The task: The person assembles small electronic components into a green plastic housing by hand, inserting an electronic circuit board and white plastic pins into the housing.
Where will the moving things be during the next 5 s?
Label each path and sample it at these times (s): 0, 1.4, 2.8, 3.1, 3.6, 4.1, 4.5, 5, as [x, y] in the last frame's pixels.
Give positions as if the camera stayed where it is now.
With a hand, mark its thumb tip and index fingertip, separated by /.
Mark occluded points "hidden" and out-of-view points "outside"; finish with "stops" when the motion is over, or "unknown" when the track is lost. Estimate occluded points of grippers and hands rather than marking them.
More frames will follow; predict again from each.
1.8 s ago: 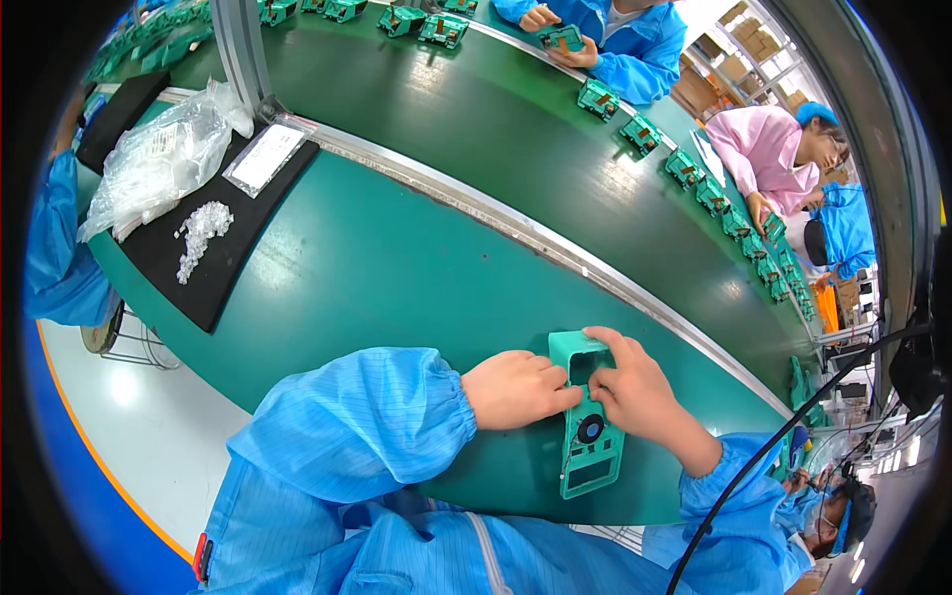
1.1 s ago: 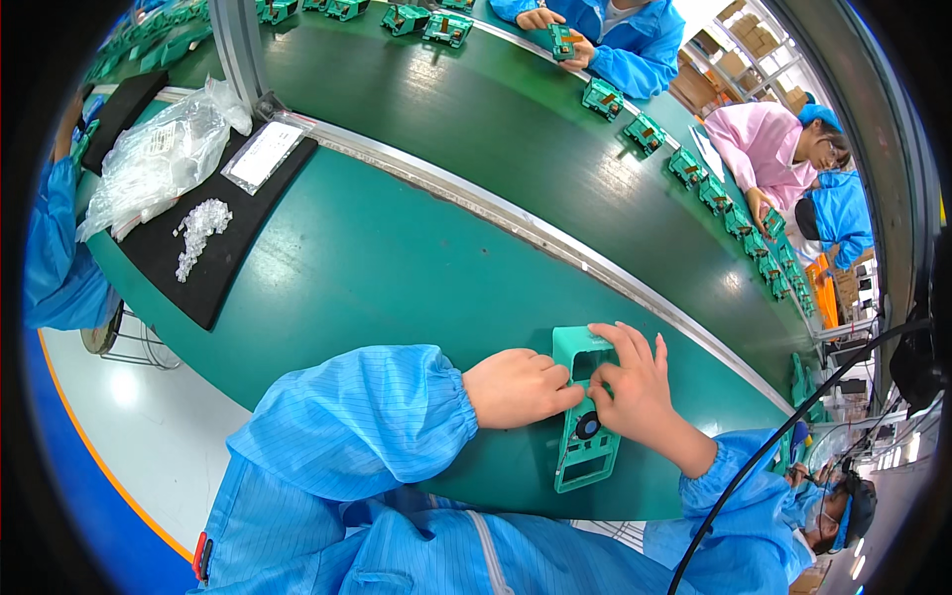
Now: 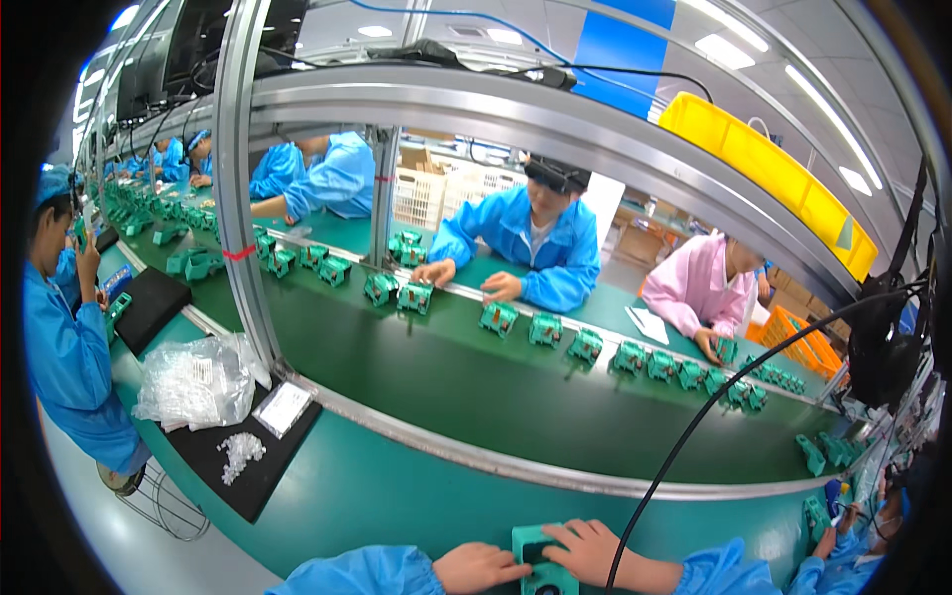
green plastic housing: [544, 573] [744, 520] hidden hidden hidden hidden hidden hidden
left hand: [502, 579]/[531, 570] [464, 502]/[476, 493] [467, 507]/[477, 506] [464, 511]/[471, 511] [458, 510]/[468, 510] [451, 505]/[468, 507] [465, 518]/[496, 525] [446, 510]/[491, 517]
right hand: [564, 567]/[554, 553] [474, 505]/[469, 494] [478, 506]/[481, 504] [477, 508]/[480, 503] [473, 508]/[475, 502] [476, 506]/[481, 503] [433, 594]/[432, 588] [436, 575]/[435, 547]

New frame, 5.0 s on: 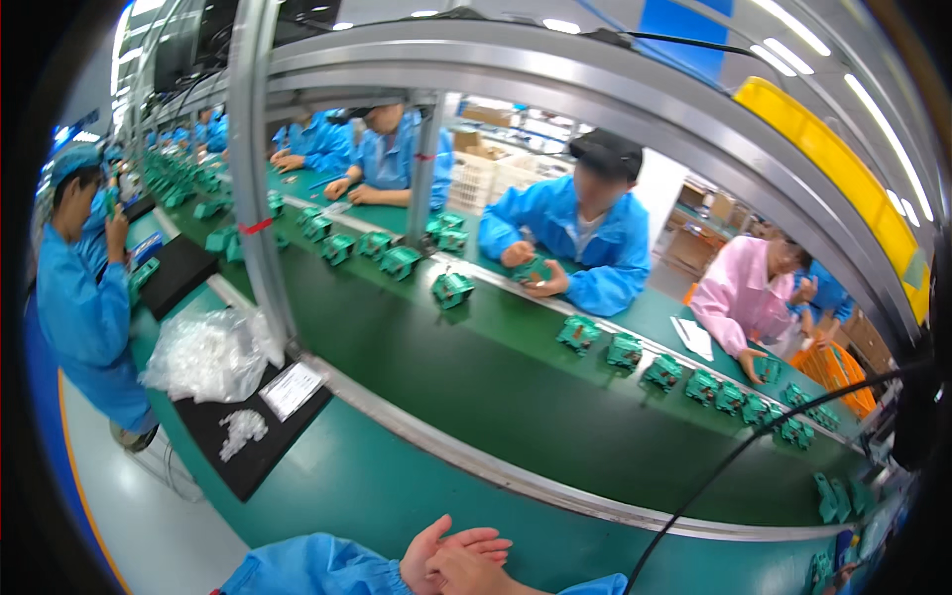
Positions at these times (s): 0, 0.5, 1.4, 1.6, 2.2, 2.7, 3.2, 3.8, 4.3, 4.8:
left hand: [451, 520]/[497, 535] [475, 518]/[519, 526] [444, 493]/[493, 501] [435, 487]/[483, 497] [464, 503]/[476, 482] [471, 508]/[481, 483] [459, 523]/[470, 480] [461, 524]/[476, 481] [443, 483]/[451, 502] [179, 429]/[200, 429]
right hand: [428, 580]/[433, 552] [471, 555]/[470, 549] [538, 501]/[535, 504] [531, 502]/[528, 505] [511, 512]/[513, 515] [493, 531]/[499, 529] [483, 512]/[487, 508] [488, 512]/[488, 511] [507, 524]/[507, 525] [500, 512]/[500, 513]

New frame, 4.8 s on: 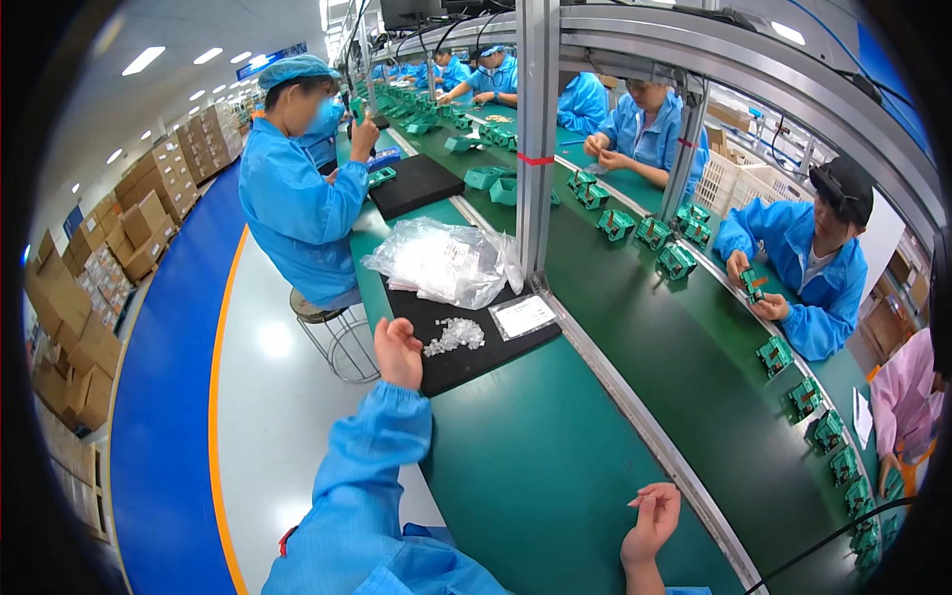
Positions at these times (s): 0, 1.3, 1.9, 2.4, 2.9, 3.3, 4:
left hand: [387, 318]/[409, 325] [450, 312]/[459, 314] [481, 335]/[474, 315] [468, 333]/[469, 323] [450, 336]/[462, 317] [471, 333]/[468, 315] [475, 330]/[478, 324]
right hand: [653, 495]/[652, 497] [634, 487]/[634, 489] [619, 483]/[620, 482] [615, 485]/[615, 484] [617, 486]/[618, 487] [631, 487]/[631, 490] [640, 486]/[639, 491]

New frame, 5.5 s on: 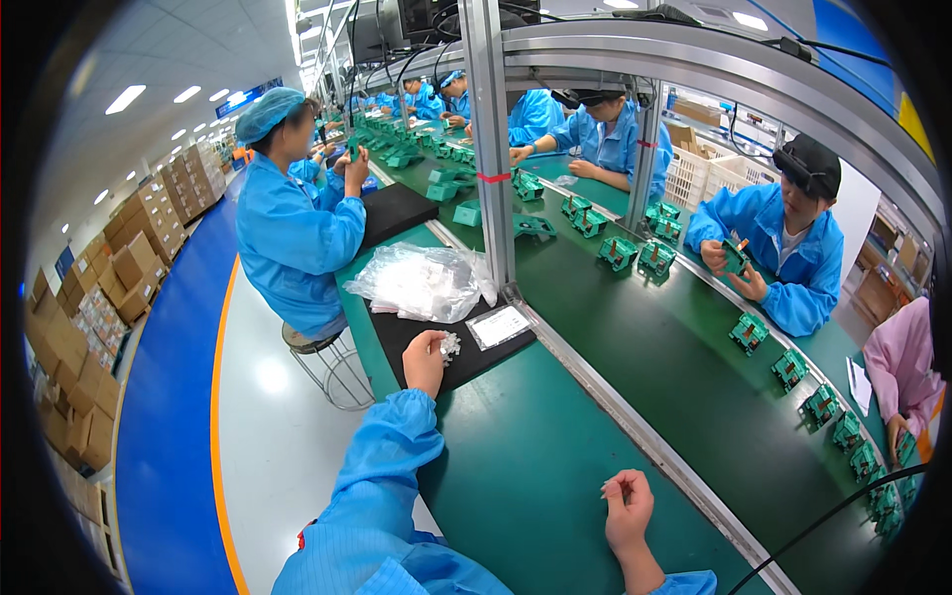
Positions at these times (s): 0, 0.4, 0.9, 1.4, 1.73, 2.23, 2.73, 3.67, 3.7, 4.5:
handful of small white plastic pins: hidden [527, 403] [573, 431] [571, 426] hidden hidden hidden hidden hidden hidden
left hand: [438, 342]/[441, 336] [535, 378]/[530, 367] [576, 402]/[590, 396] [576, 416]/[583, 391] [620, 454]/[650, 452] [610, 452]/[648, 457] [611, 461]/[650, 471] [442, 352]/[427, 354] [440, 351]/[426, 354] [414, 331]/[407, 339]
right hand: [612, 480]/[615, 484] [620, 479]/[621, 481] [621, 479]/[620, 482] [623, 476]/[624, 479] [605, 509]/[611, 508] [595, 503]/[597, 499] [580, 520]/[587, 517] [585, 513]/[590, 510] stops

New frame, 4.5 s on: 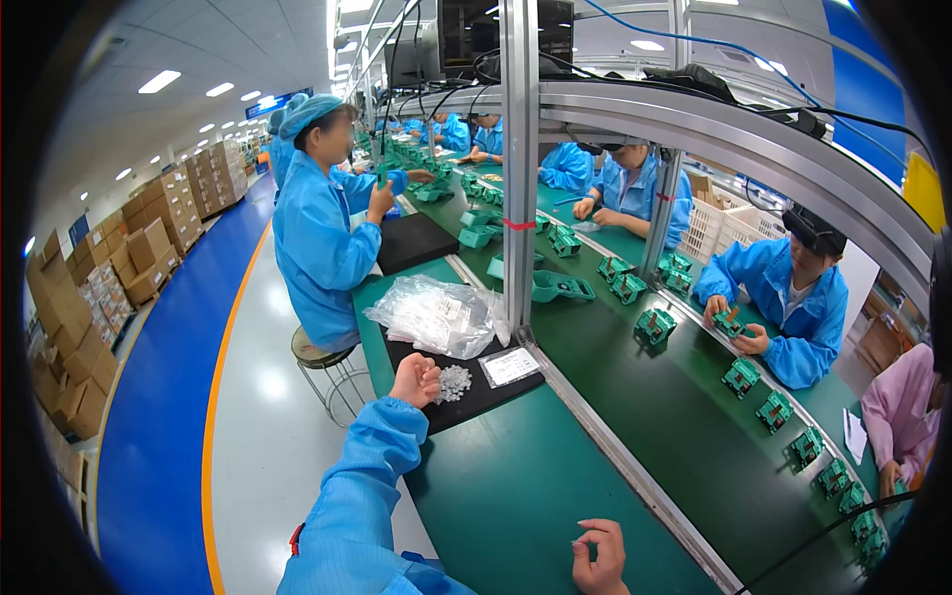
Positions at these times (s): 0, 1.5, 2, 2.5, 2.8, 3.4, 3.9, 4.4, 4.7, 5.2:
green plastic housing: [561, 287] [569, 291] [565, 298] [609, 535] [588, 563] [589, 578] [591, 574] [590, 572] [589, 572] outside
left hand: [427, 362]/[420, 369] [572, 300]/[577, 305] [557, 297]/[555, 297] [602, 518]/[607, 519] [585, 540]/[608, 537] outside outside outside outside outside
right hand: [582, 542]/[584, 540] [599, 537]/[600, 537] [586, 538]/[589, 538] [657, 583]/[654, 580] [644, 585]/[651, 583] [624, 574]/[629, 577] [628, 573]/[633, 578] [633, 569]/[636, 571] [636, 566]/[634, 561] outside

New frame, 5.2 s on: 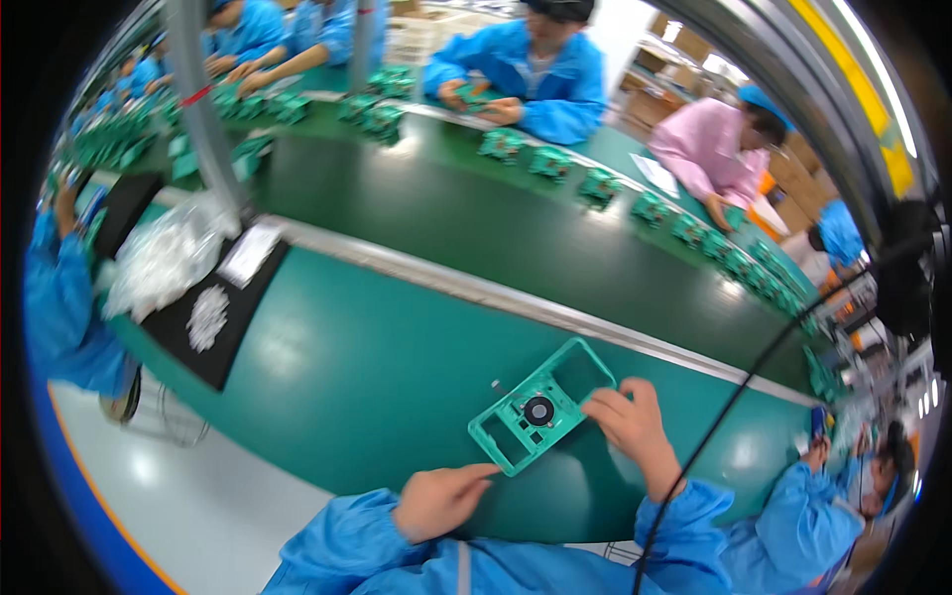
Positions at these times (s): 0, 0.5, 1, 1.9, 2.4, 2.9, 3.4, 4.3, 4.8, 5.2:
green plastic housing: [541, 406] [755, 428] [768, 442] hidden hidden hidden hidden hidden hidden hidden
green plastic housing: [250, 155] [250, 155] [250, 155] [250, 155] [250, 155] [250, 155] [286, 158] [509, 365] [496, 376] [495, 375]
left hand: [478, 484]/[489, 469] [456, 334]/[464, 328] [418, 309]/[449, 300] [432, 308]/[449, 305] [430, 306]/[444, 305] [426, 308]/[438, 310] [287, 172]/[281, 169] [431, 337]/[459, 330] [531, 475]/[559, 467] [535, 474]/[562, 466]
right hand: [603, 417]/[597, 409] [747, 459]/[757, 453] [457, 325]/[457, 310] [442, 308]/[444, 303] [446, 306]/[448, 303] [440, 305]/[445, 302] [447, 288]/[451, 290] [555, 412]/[552, 419] [521, 367]/[527, 363] [522, 365]/[529, 367]

